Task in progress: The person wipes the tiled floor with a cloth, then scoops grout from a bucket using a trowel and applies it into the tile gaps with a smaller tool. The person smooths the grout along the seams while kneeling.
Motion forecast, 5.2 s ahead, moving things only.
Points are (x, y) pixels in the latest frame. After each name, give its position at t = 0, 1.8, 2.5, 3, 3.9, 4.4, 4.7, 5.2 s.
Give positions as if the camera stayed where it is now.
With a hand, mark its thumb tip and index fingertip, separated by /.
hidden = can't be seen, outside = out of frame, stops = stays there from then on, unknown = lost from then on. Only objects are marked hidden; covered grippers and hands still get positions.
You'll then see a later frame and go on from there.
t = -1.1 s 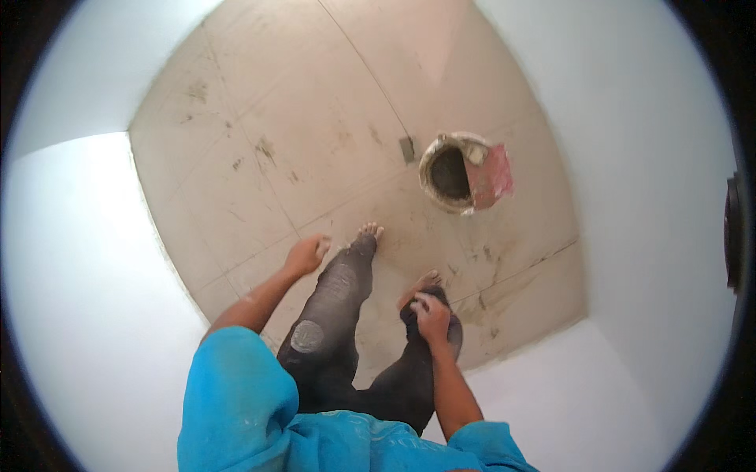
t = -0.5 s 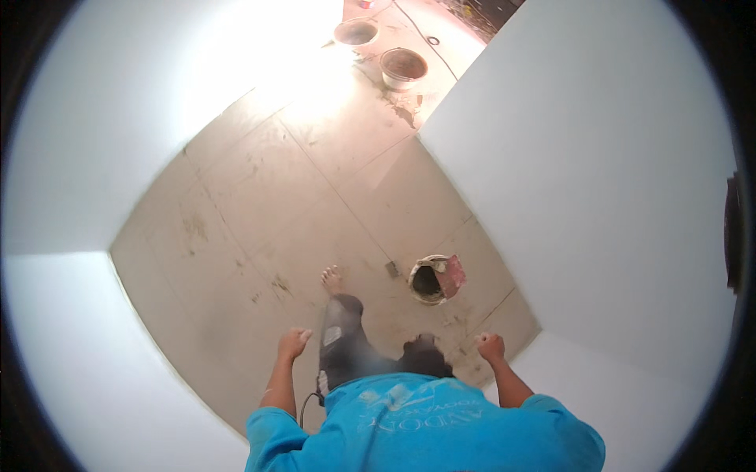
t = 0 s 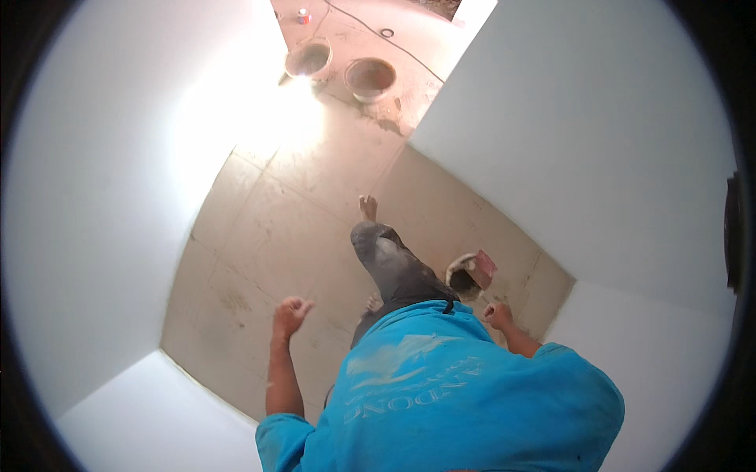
left hand: (311, 305)/(301, 311) (262, 61)/(261, 66) (251, 97)/(253, 106) (298, 55)/(297, 64) outside outside outside outside
right hand: (487, 318)/(486, 315) (392, 122)/(395, 126) (389, 52)/(395, 59) (405, 16)/(408, 16) outside outside outside outside

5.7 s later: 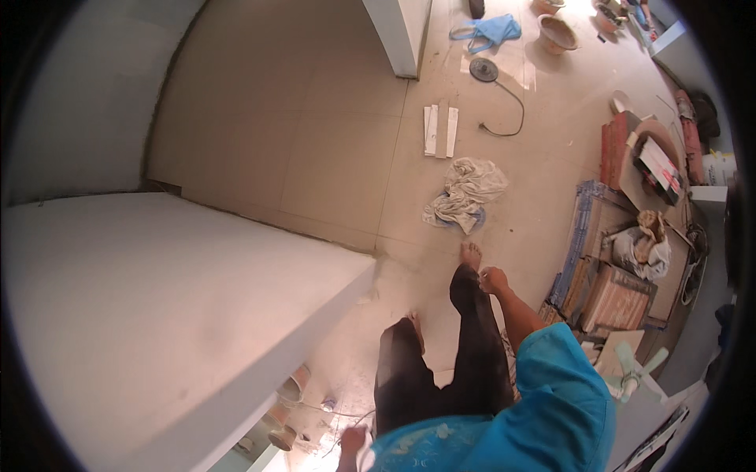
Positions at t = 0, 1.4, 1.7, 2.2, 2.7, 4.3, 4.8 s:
beige and blue cloth rag: (465, 194) (542, 162) (558, 189) (624, 210) (597, 165) (590, 460) hidden
left hand: (366, 426)/(364, 428) (437, 335)/(432, 330) (491, 266)/(457, 220) (511, 216)/(512, 187) (585, 154)/(596, 142) unknown
right hand: (480, 280)/(481, 276) (570, 180)/(563, 163) (565, 184)/(554, 162) (679, 207)/(678, 172) (611, 159)/(582, 158) outside unknown

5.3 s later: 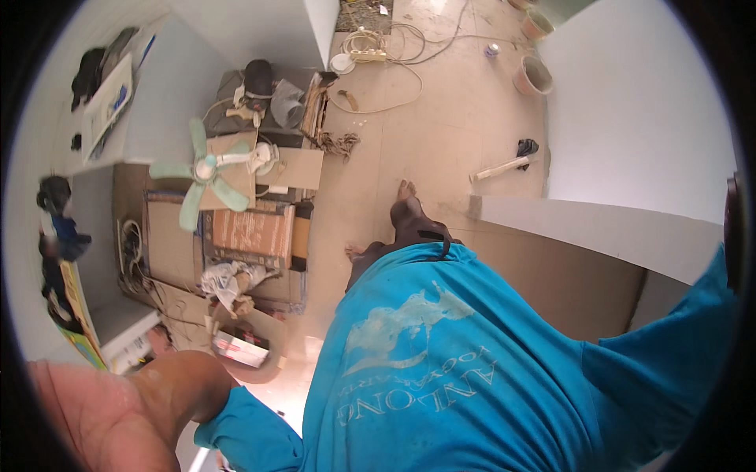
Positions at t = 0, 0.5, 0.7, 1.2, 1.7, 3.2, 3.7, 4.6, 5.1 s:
beige and blue cloth rag: hidden hidden hidden hidden hidden (493, 6) outside outside outside
right hand: (671, 129)/(665, 112) (653, 163)/(652, 159) (663, 164)/(662, 163) (675, 109)/(677, 115) unknown

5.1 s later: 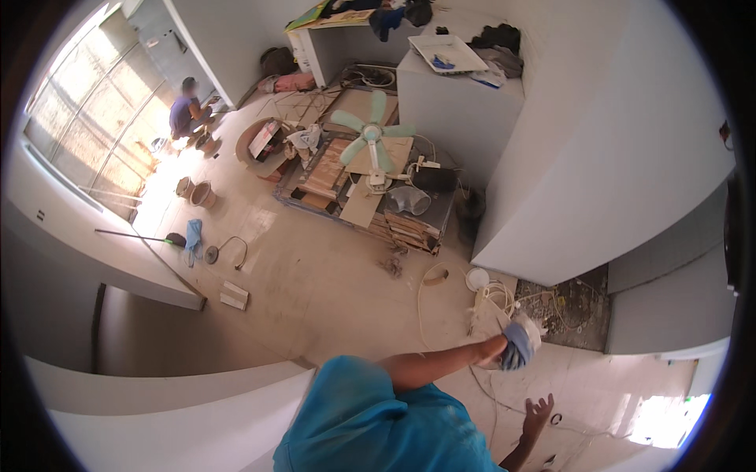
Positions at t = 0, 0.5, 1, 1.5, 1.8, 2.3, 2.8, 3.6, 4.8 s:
beige and blue cloth rag: (520, 340) (517, 359) (513, 371) (518, 379) (506, 379) (535, 435) outside (539, 470) outside
left hand: (518, 337)/(528, 347) (521, 333)/(531, 345) (511, 345)/(504, 352) (506, 383)/(498, 373) (487, 377)/(484, 376) (515, 429)/(516, 423) (504, 334)/(502, 315) (509, 322)/(502, 320) (544, 342)/(542, 343)
right hand: (527, 405)/(551, 398) (520, 386)/(521, 375) (528, 380)/(538, 369) (539, 393)/(551, 386) (519, 405)/(527, 401) (538, 444)/(534, 437) outside outside outside

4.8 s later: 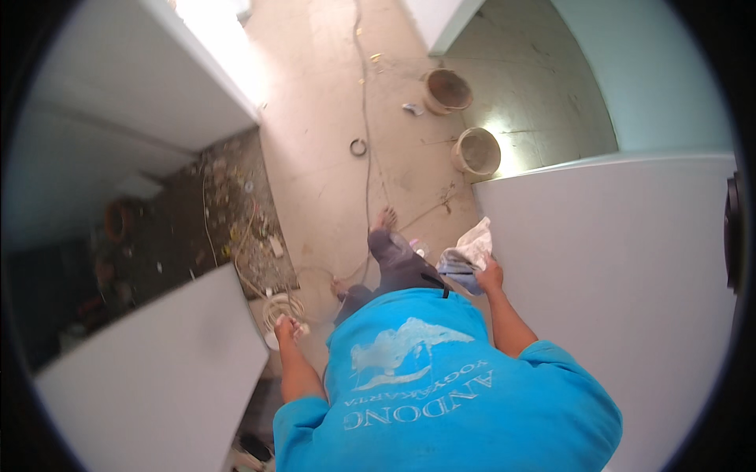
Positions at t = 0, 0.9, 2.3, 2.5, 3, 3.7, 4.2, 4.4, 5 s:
beige and blue cloth rag: (467, 256) (497, 217) (589, 61) (588, 47) (589, 81) (557, 95) (537, 109) (537, 108) (538, 124)
left hand: (286, 315)/(289, 316) (313, 134)/(311, 136) (551, 42)/(561, 37) (571, 38)/(565, 40) (591, 65)/(590, 68) (575, 93)/(574, 94) (540, 105)/(548, 107) (547, 110)/(552, 107) (541, 136)/(549, 139)
right hand: (479, 271)/(486, 250) (509, 225)/(519, 227) (584, 45)/(586, 50) (607, 44)/(608, 50) (590, 85)/(589, 92) (542, 87)/(540, 91) (536, 101)/(533, 112) (535, 97)/(536, 109) (508, 101)/(511, 103)

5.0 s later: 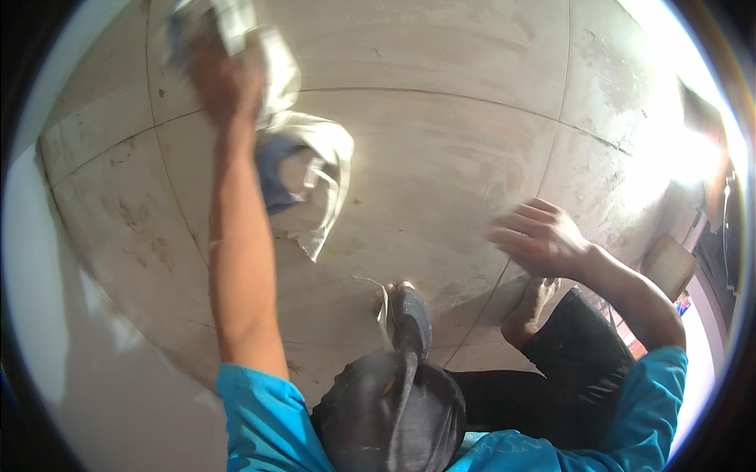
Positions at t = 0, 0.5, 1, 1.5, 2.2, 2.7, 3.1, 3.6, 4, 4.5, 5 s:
beige and blue cloth rag: (274, 118) (371, 169) (441, 110) (498, 66) (222, 18) (200, 24) (261, 12) (236, 50) (224, 66) (251, 21) (227, 61)
left hand: (276, 53)/(227, 41) (346, 120)/(314, 80) (376, 52)/(344, 28) (243, 141)/(205, 137) (253, 149)/(231, 143) (258, 147)/(237, 143) (255, 150)/(233, 148) (252, 150)/(230, 149) (258, 151)/(232, 147) (251, 147)/(231, 146) (250, 151)/(223, 149)
right hand: (514, 248)/(503, 240) (622, 257)/(619, 241) (619, 252)/(624, 223) (440, 69)/outside (165, 13)/outside (156, 18)/(143, 21) outside (213, 96)/(192, 95) (198, 91)/(175, 85) (216, 40)/(203, 32) (182, 62)/(171, 49)

